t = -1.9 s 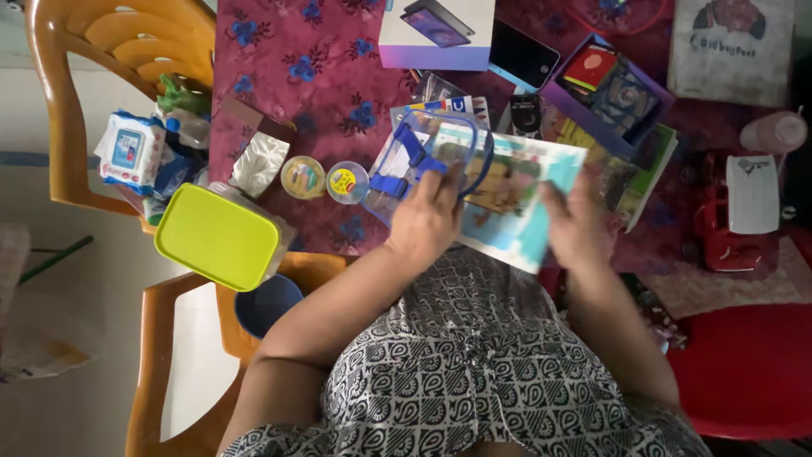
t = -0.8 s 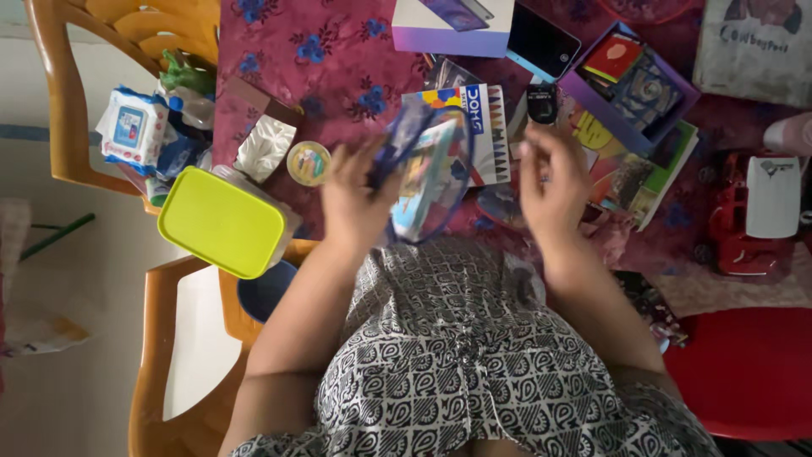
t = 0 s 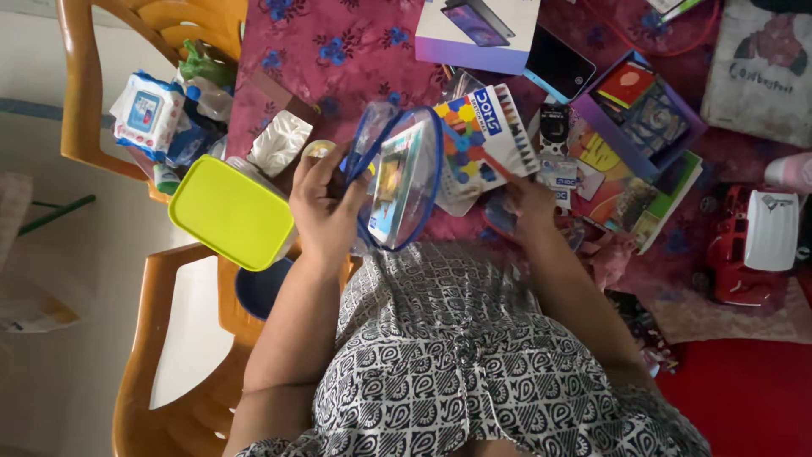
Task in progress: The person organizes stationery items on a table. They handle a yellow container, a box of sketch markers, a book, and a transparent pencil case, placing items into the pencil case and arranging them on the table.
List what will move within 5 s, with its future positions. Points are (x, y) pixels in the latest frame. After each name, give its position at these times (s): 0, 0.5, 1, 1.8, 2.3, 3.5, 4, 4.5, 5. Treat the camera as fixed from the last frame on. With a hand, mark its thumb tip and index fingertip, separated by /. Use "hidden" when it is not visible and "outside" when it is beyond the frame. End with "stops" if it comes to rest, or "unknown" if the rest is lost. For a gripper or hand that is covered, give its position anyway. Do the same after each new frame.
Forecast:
transparent zip pouch with blue trim and straps: (396, 175) (400, 172) (450, 177) (455, 191) (455, 168) (494, 198) (494, 181) (474, 167) (468, 168)
teal and white picture book: (397, 180) (405, 176) (449, 184) hidden hidden hidden hidden hidden hidden
DOMS sketch marker box: (482, 140) (493, 144) (603, 171) (553, 218) (546, 204) (511, 201) (513, 179) (500, 156) (492, 168)
small blue and white DOMS packet: (560, 173) (560, 173) (560, 173) (560, 173) (560, 173) (560, 173) (551, 170) (544, 167) (541, 146)
left hand: (365, 177)/(348, 146) (369, 176)/(352, 146) (426, 182)/(411, 146) (489, 225)/(489, 182) (491, 236)/(488, 189) (459, 196)/(460, 162) (466, 183)/(465, 146) (455, 167)/(448, 134) (457, 168)/(448, 139)
right hand: (519, 182)/(515, 179) (518, 165)/(516, 156) (688, 188)/(657, 163) (590, 198)/(592, 168) (583, 189)/(591, 158) (535, 207)/(527, 195) (547, 180)/(554, 152) (544, 182)/(566, 147) (562, 159)/(561, 150)

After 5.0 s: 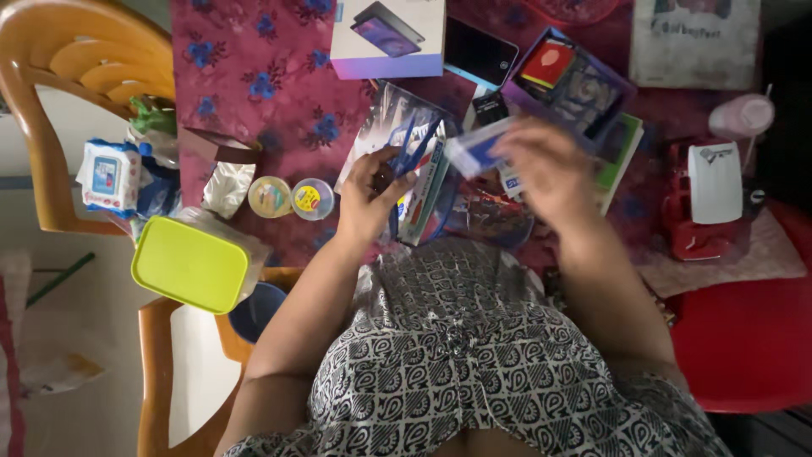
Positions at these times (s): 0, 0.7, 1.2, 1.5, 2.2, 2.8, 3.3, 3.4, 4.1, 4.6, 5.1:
transparent zip pouch with blue trim and straps: (421, 178) (415, 172) (418, 168) (422, 170) (423, 174) (411, 165) (407, 164) (406, 165) (417, 170) (398, 167) (398, 171)
black and white football-pattern pencil pack: (495, 127) (500, 140) (512, 135) (547, 128) (443, 163) (423, 156) hidden hidden hidden hidden (419, 145)
small clear watercolor paint box: hidden (478, 153) (478, 153) (478, 153) (478, 153) (478, 153) (492, 148) (498, 147) (497, 150) (494, 178) (479, 174)
left hand: (411, 180)/(397, 153) (395, 174)/(386, 153) (399, 174)/(390, 151) (406, 176)/(397, 154) (428, 173)/(413, 150) (395, 163)/(388, 145) (393, 164)/(385, 148) (393, 162)/(385, 147) (409, 167)/(400, 150) (374, 163)/(365, 136) (465, 221)/(457, 185)
right hand: (506, 155)/(501, 147) (519, 154)/(521, 132) (515, 174)/(541, 145) (586, 188)/(594, 134) (450, 186)/(450, 140) (486, 170)/(479, 142) (491, 176)/(489, 134) (505, 160)/(511, 131) (521, 156)/(515, 138) (512, 165)/(509, 157) (516, 190)/(500, 170)

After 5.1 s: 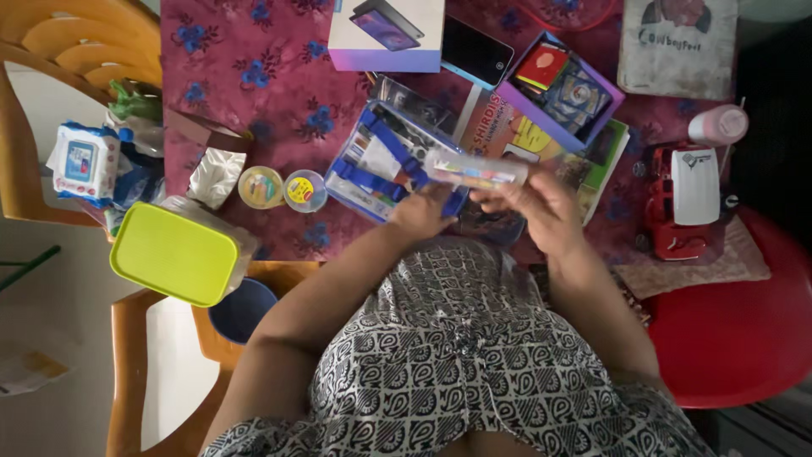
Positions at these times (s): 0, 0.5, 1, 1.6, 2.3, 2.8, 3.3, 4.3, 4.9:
transparent zip pouch with blue trim and straps: (391, 165) (392, 155) (392, 155) (392, 155) (392, 155) (392, 155) (392, 155) (405, 161) (417, 171)
small clear watercolor paint box: (476, 170) (430, 159) hidden hidden (400, 160) (410, 177) (421, 233) (559, 181) (459, 191)
left hand: (455, 218)/(448, 182) (370, 148)/(436, 123) (440, 193)/(448, 180) (375, 194)/(410, 132) (343, 135)/(393, 107) (443, 214)/(443, 169) (440, 239)/(422, 169) (447, 214)/(454, 175) (384, 179)/(385, 147)
right hand: (511, 187)/(497, 168) (423, 248)/(420, 189) (397, 199)/(407, 104) (377, 213)/(384, 131) (430, 189)/(445, 148) (449, 180)/(442, 159) (434, 229)/(422, 214) (588, 194)/(601, 174) (482, 212)/(472, 202)

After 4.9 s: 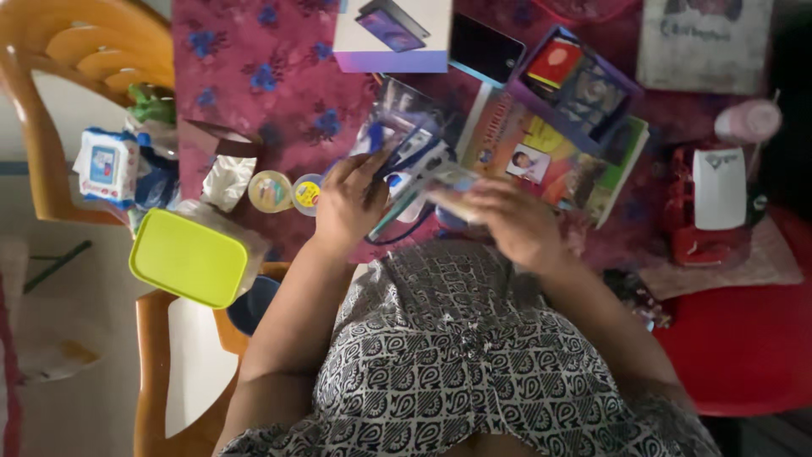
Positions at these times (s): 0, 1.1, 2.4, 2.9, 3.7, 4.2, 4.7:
transparent zip pouch with blue trim and straps: (403, 178) (369, 155) (305, 223) (337, 217) (393, 183) (391, 204) (388, 201)
DOMS sketch marker box: hidden (387, 159) (329, 230) (355, 226) (404, 191) (413, 212) hidden
dark blue printed pencil box: hidden (487, 207) (492, 203) (504, 195) (480, 214) hidden hidden
left hand: (383, 182)/(382, 151) (332, 185)/(321, 159) (259, 236)/(251, 226) (287, 225)/(276, 212) (345, 196)/(338, 181) (362, 219)/(349, 180) (365, 238)/(339, 203)
right hand: (482, 214)/(471, 205) (486, 164)/(485, 144) (484, 162)/(481, 151) (522, 142)/(533, 135) (474, 192)/(480, 175) (434, 214)/(453, 150) (460, 227)/(446, 161)

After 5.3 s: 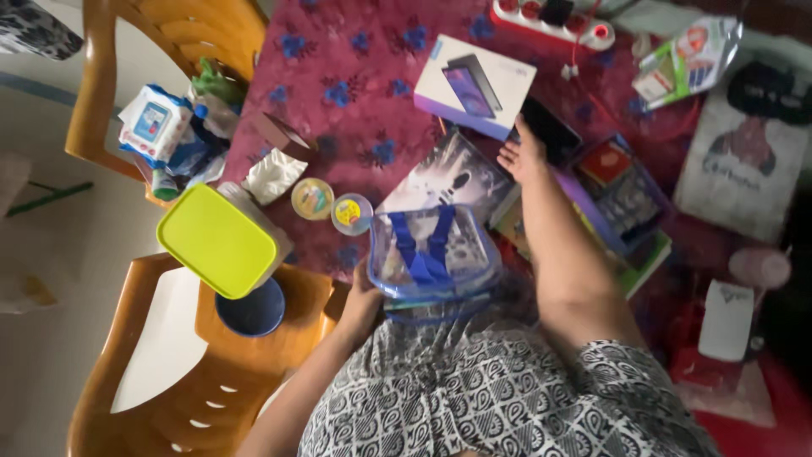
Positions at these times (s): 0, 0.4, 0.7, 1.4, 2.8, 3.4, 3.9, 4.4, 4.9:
transparent zip pouch with blue trim and straps: (434, 258) (436, 259) (434, 261) (440, 263) (308, 263) (311, 256) (334, 263) (367, 244) (368, 234)
black and white football-pattern pencil pack: (467, 248) (463, 249) (462, 247) (470, 253) (344, 236) (347, 231) (373, 247) (406, 235) (408, 221)
white and purple tablet box lid: (475, 86) (488, 77) (565, 91) (538, 189) stops
Ronaldo cover notebook: (447, 190) (447, 190) (447, 190) (447, 190) (451, 146) (460, 177) (450, 194) (420, 199) (420, 199)
left hand: (391, 292)/(376, 253) (394, 292)/(379, 252) (391, 290)/(376, 254) (398, 293)/(381, 255) (252, 310)/(244, 271) (257, 300)/(248, 261) (276, 298)/(274, 262) (303, 272)/(307, 231) (309, 253)/(316, 222)
right hand: (519, 115)/(515, 128) (527, 104)/(516, 109) (592, 138)/(578, 140) (580, 180)/(639, 177) (490, 120)/(528, 113) (505, 134)/(535, 132) (496, 152)/(499, 147) (440, 214)/(456, 185) (491, 302)/(501, 256)

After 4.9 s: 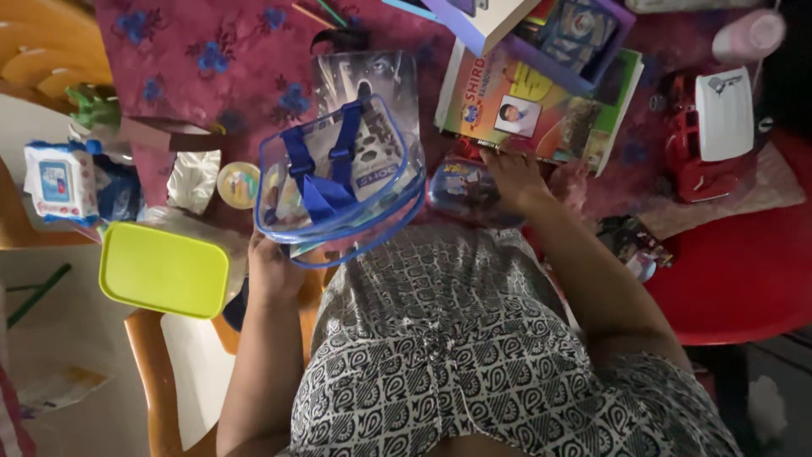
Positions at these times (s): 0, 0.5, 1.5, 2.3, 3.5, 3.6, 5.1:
transparent zip pouch with blue trim and straps: (340, 180) (334, 188) (386, 185) (422, 175) (399, 184) (400, 186) (438, 174)
dark blue printed pencil box: (475, 193) (474, 171) (483, 180) hidden hidden hidden hidden
left hand: (290, 224)/(283, 191) (285, 237)/(272, 204) (321, 201)/(340, 193) (378, 195)/(376, 172) (351, 211)/(333, 166) (357, 215)/(327, 164) (414, 214)/(403, 190)
right hand: (495, 200)/(486, 150) (479, 180)/(473, 164) (523, 150)/(576, 116) (442, 202)/(435, 195) (471, 165)/(467, 137) (470, 165)/(465, 138) (413, 214)/(425, 204)

